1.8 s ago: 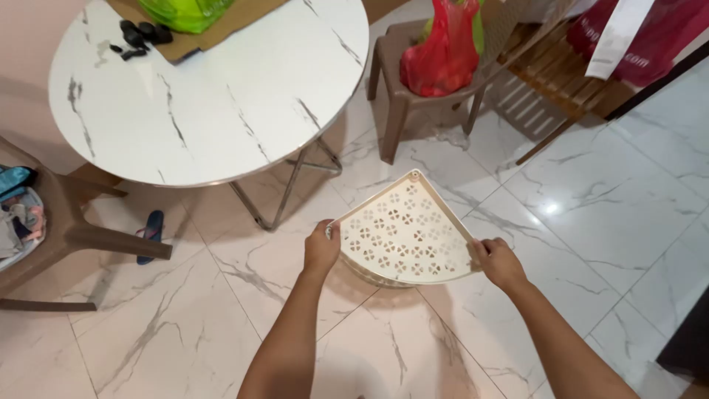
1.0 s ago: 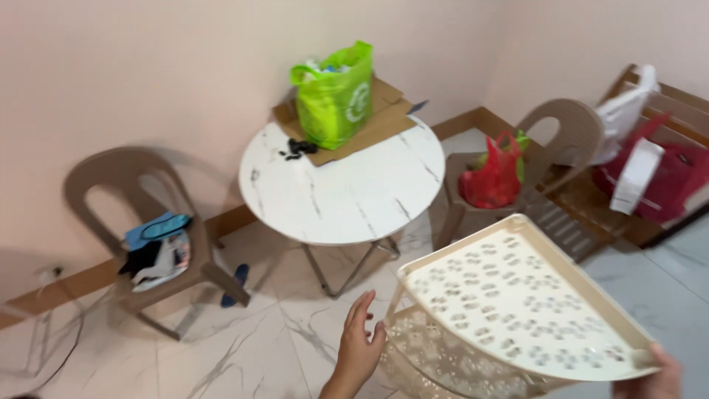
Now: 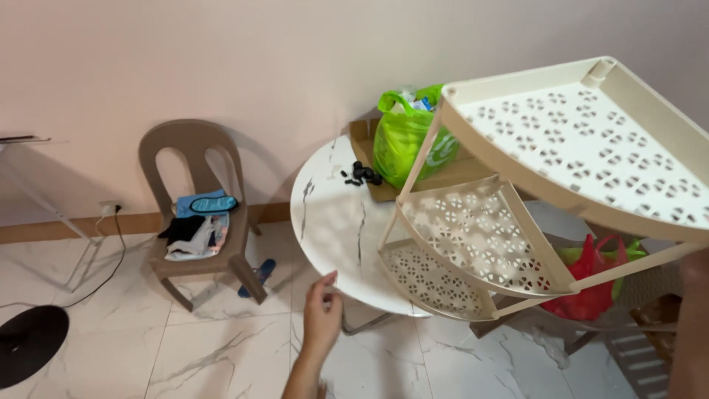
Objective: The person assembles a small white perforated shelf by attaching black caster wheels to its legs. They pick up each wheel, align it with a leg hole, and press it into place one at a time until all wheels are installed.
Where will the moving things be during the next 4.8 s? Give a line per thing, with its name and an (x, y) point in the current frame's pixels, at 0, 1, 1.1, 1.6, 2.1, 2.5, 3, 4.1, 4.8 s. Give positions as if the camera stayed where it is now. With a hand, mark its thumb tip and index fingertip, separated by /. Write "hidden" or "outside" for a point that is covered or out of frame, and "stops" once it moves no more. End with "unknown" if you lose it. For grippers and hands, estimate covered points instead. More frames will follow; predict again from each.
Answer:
white perforated corner shelf: (515, 216) (497, 208) (487, 201) (482, 202) (475, 201) (455, 227) (454, 234) (455, 227) (431, 196)
left hand: (338, 291)/(336, 272) (327, 211)/(332, 210) (330, 214)/(334, 212) (328, 205)/(333, 204) (351, 164)/(360, 161) (362, 171)/(372, 164) (351, 194)/(354, 193) (368, 189)/(375, 184) (356, 168)/(360, 165)
right hand: (690, 224)/(685, 224) (551, 259)/(570, 265) (482, 261)/(497, 264) (390, 193)/(390, 200) (530, 198)/(513, 202) (537, 202)/(528, 211) (503, 188)/(497, 187) (457, 192)/(453, 194) (401, 189)/(427, 194)

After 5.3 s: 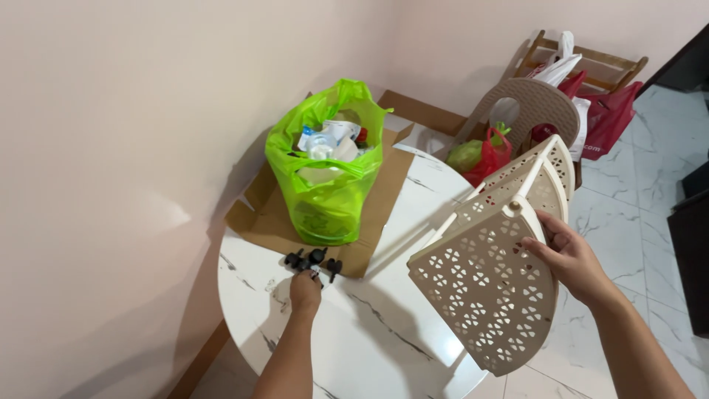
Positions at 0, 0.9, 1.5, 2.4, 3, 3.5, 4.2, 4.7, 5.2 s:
white perforated corner shelf: (504, 244) (505, 241) (529, 249) (526, 251) (524, 249) (527, 246) (528, 249) (522, 242) (507, 228)
small black plastic plug: (314, 274) (422, 268) (550, 245) (506, 239) (485, 241) (490, 248) (473, 250) (467, 249) (395, 298)
left hand: (316, 277)/(313, 271) (421, 271)/(430, 258) (559, 252)/(545, 237) (504, 245)/(496, 236) (485, 246)/(478, 240) (481, 262)/(480, 238) (467, 264)/(460, 260) (461, 246)/(459, 267) (393, 301)/(399, 310)
right hand: (525, 241)/(525, 216) (530, 258)/(529, 231) (559, 255)/(552, 239) (499, 262)/(505, 245) (486, 267)/(493, 244) (490, 271)/(497, 251) (481, 277)/(488, 251) (477, 279)/(483, 253) (440, 267)/(451, 244)

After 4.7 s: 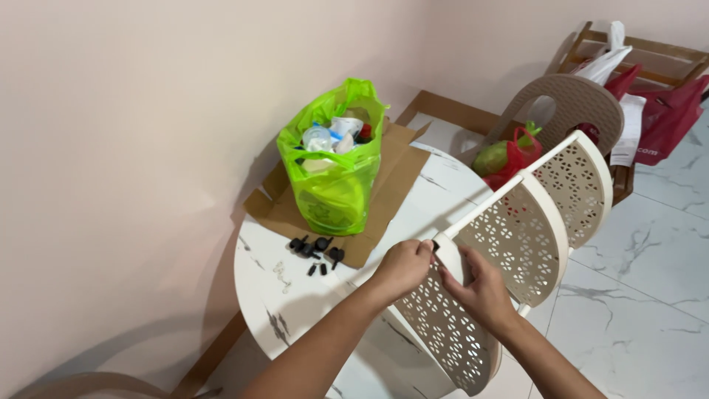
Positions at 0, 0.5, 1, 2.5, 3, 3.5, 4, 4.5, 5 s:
white perforated corner shelf: (512, 246) (499, 232) (493, 230) stops
small black plastic plug: (434, 245) (367, 290) (324, 301) hidden hidden hidden (357, 289) (358, 291) (345, 290)
black caster wheel: (297, 244) (297, 244) (297, 244) (281, 245) (266, 270) (306, 300) (294, 291) (302, 304) (302, 302)
black caster wheel: (307, 249) (307, 249) (307, 249) (290, 240) (272, 260) (313, 294) stops
black caster wheel: (336, 255) (336, 255) (336, 255) (336, 255) (339, 262) (342, 281) stops
left hand: (427, 241)/(427, 262) (370, 292)/(377, 302) (332, 303)/(340, 318) (293, 254)/(287, 239) (279, 273)/(270, 266) (321, 310)/(313, 296) (306, 303)/(301, 286) (311, 319)/(302, 298) (314, 313)/(302, 296)
right hand: (443, 274)/(454, 250) (413, 263)/(430, 242) (400, 260)/(426, 229) (364, 286)/(363, 277) (348, 273)/(357, 267) (355, 304)/(367, 281) (370, 303)/(371, 287) (371, 315)/(379, 294) (367, 313)/(372, 294)

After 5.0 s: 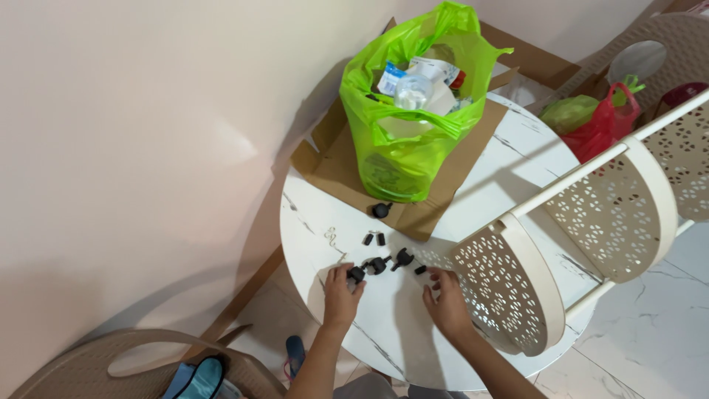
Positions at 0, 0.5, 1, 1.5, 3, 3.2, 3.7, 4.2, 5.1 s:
white perforated corner shelf: (604, 219) (604, 219) (610, 232) (626, 242) (608, 243) (608, 243) (591, 237) (583, 232) (578, 227)
black caster wheel: (356, 274) (417, 247) (500, 256) (629, 243) (505, 262) (492, 272) (479, 272) (502, 259) (465, 283)
left hand: (364, 283)/(351, 263) (422, 253)/(416, 231) (494, 267)/(484, 236) (625, 253)/(615, 211) (503, 258)/(484, 242) (491, 271)/(472, 244) (485, 268)/(455, 259) (503, 258)/(472, 249) (468, 281)/(456, 259)
right hand: (425, 290)/(431, 270) (488, 252)/(522, 226) (559, 267)/(577, 250) (644, 251)/(639, 231) (507, 274)/(512, 253) (493, 283)/(497, 261) (502, 234)/(483, 234) (497, 241)/(477, 239) (490, 236)/(477, 237)

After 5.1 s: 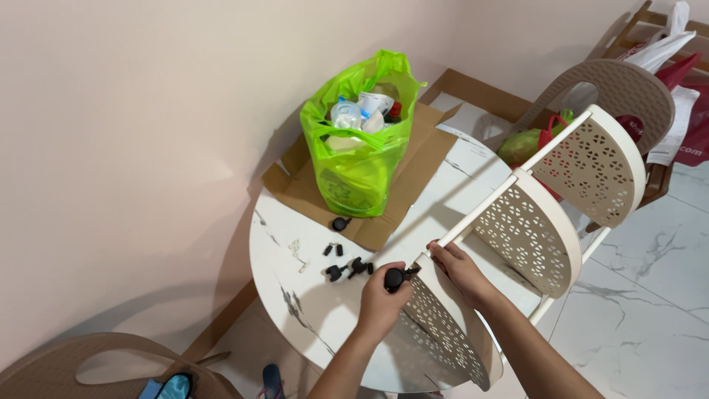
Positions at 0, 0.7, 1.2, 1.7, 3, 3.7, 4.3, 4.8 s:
white perforated corner shelf: (521, 238) (519, 238) (527, 239) (529, 240) (525, 236) (549, 230) (557, 232) (572, 236)
black caster wheel: (395, 278) (401, 269) (409, 274) (402, 273) (406, 274) (499, 198) (351, 226) (391, 266)
left hand: (409, 283)/(401, 265) (413, 268)/(395, 267) (419, 269)/(406, 271) (411, 266)/(403, 269) (418, 267)/(408, 274) (519, 193)/(495, 199) (354, 213)/(355, 221) (404, 267)/(400, 265)
right hand: (435, 246)/(426, 248) (432, 245)/(421, 249) (434, 248)/(424, 253) (433, 250)/(422, 257) (435, 249)/(423, 253) (553, 184)/(535, 191) (597, 201)/(579, 208) (634, 236)/(613, 240)

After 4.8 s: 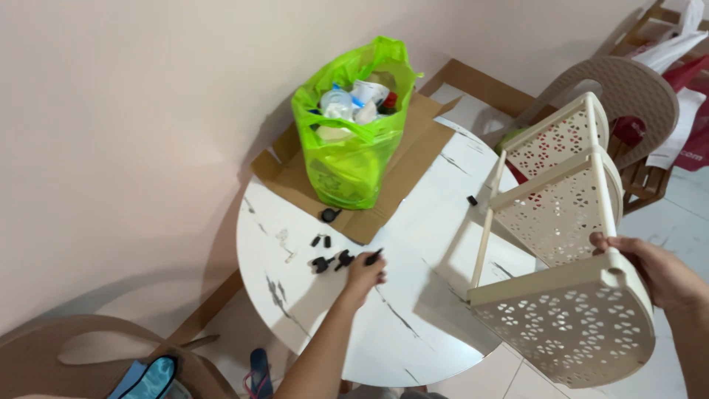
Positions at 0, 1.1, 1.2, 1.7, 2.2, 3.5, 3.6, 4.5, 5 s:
white perforated corner shelf: (554, 238) (554, 222) (547, 214) (526, 219) (526, 226) (507, 238) (507, 245) (531, 259) (531, 280)
small black plastic plug: (472, 201) (466, 200) (436, 202) (331, 227) (326, 244) stops
black caster wheel: (372, 258) hidden hidden hidden (323, 175) (320, 281) (334, 298) (450, 296) (546, 269)
left hand: (385, 261)/(381, 258) (460, 212)/(462, 208) (433, 215)/(432, 210) (338, 233)/(332, 222) (341, 177)/(309, 150) (316, 266)/(322, 267) (333, 284)/(338, 278) (473, 313)/(454, 281) (581, 307)/(544, 256)
right hand: (615, 243)/(594, 244) (578, 278)/(568, 282) (553, 264)/(544, 270) (459, 237)/(449, 243) (459, 230)/(449, 235) (469, 222)/(460, 230) (462, 225)/(455, 234) (520, 229)/(502, 234) (581, 210)/(555, 209)

